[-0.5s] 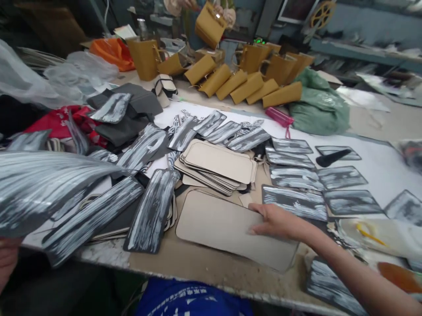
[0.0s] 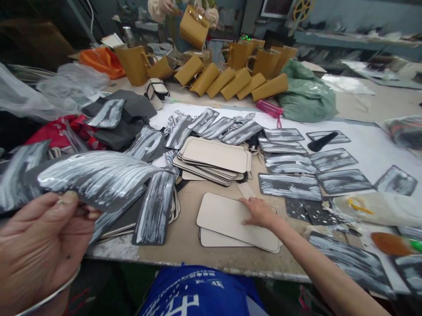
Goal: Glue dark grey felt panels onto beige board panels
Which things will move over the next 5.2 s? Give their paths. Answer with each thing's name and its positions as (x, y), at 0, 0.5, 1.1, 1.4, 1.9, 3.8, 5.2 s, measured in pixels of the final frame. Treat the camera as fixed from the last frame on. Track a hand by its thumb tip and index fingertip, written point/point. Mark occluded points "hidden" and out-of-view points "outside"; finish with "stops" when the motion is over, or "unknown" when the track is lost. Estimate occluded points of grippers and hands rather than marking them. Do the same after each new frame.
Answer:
dark grey glue-coated felt panel: hidden (119, 176) (195, 214) (207, 231) (207, 255) (235, 229) (234, 229)
beige board panel: (236, 221) (232, 231) (236, 231) stops
small bunch of beige board panels: (236, 235) (238, 224) (238, 219) stops
right hand: (243, 223)/(240, 201) (235, 252)/(220, 213) (235, 207)/(233, 207) (250, 213)/(248, 211) (248, 238)/(247, 227) unknown

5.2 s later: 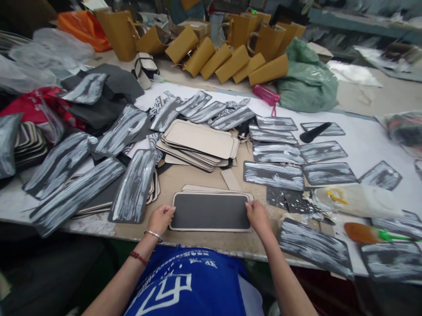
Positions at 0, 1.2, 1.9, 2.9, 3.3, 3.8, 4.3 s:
right hand: (249, 204)/(249, 208) (247, 205)/(249, 208) (247, 205)/(248, 208) (249, 205)/(248, 208) (249, 205)/(248, 207) (216, 208)/(223, 192) (226, 205)/(234, 189)

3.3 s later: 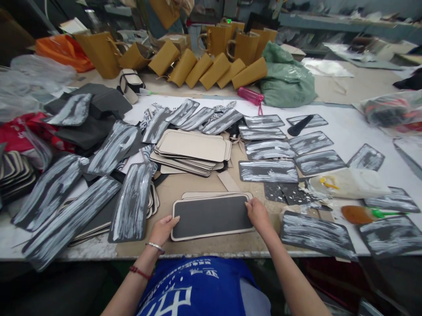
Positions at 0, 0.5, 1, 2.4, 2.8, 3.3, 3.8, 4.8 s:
left hand: (182, 217)/(180, 221) (183, 218)/(181, 220) (182, 214)/(178, 223) (182, 219)/(176, 207) (182, 223)/(179, 211) (178, 219)/(180, 224) stops
right hand: (248, 203)/(248, 205) (217, 211)/(222, 194) (227, 206)/(232, 190) (256, 208)/(254, 200) (255, 222)/(251, 216) (252, 220)/(248, 215) (248, 213)/(247, 215) (240, 220)/(241, 216)

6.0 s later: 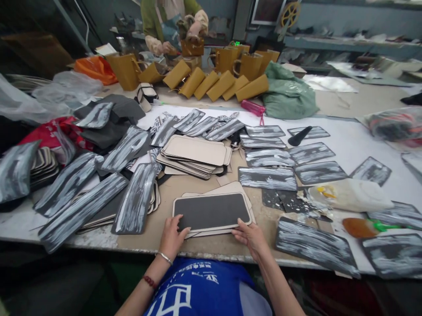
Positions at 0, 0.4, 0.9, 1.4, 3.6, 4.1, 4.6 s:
dark grey glue-coated felt panel: (212, 212) (212, 211) (212, 211) (213, 211) (61, 271) (135, 204) (148, 203)
beige board panel: (212, 213) (212, 212) (212, 212) (213, 212) (63, 271) (136, 204) (148, 204)
small bunch of beige board panels: (219, 201) (219, 201) (219, 201) (219, 201) (219, 201) (219, 201) (228, 215)
dark grey glue-coated felt panel: (136, 198) (136, 198) (136, 198) (136, 198) (140, 192) (192, 188) (275, 181)
left hand: (188, 226)/(184, 217) (187, 226)/(184, 216) (187, 226)/(184, 216) (183, 221)/(181, 214) (49, 265)/(66, 264) (127, 194)/(127, 193) (201, 237)/(203, 204)
right hand: (237, 218)/(239, 221) (235, 219)/(239, 222) (234, 217)/(238, 223) (237, 218)/(238, 223) (144, 179)/(154, 181) unknown

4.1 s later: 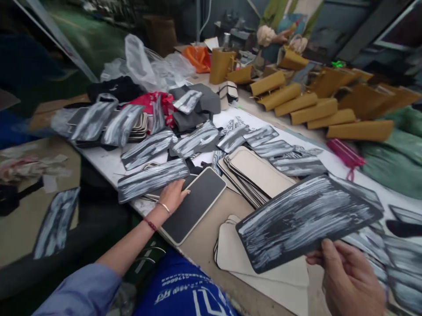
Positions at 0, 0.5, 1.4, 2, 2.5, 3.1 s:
dark grey glue-coated felt panel: (193, 205) (205, 213) stops
beige board panel: (193, 205) (205, 214) stops
small bunch of beige board panels: (257, 268) (266, 263) (262, 265) stops
dark grey glue-coated felt panel: (266, 237) outside (315, 302) (297, 289) (274, 272) (271, 275)
left hand: (189, 190)/(188, 187) (238, 281)/(249, 241) (290, 257)/(269, 248) (295, 285)/(282, 272) (253, 258)/(247, 243) (234, 249)/(227, 240)

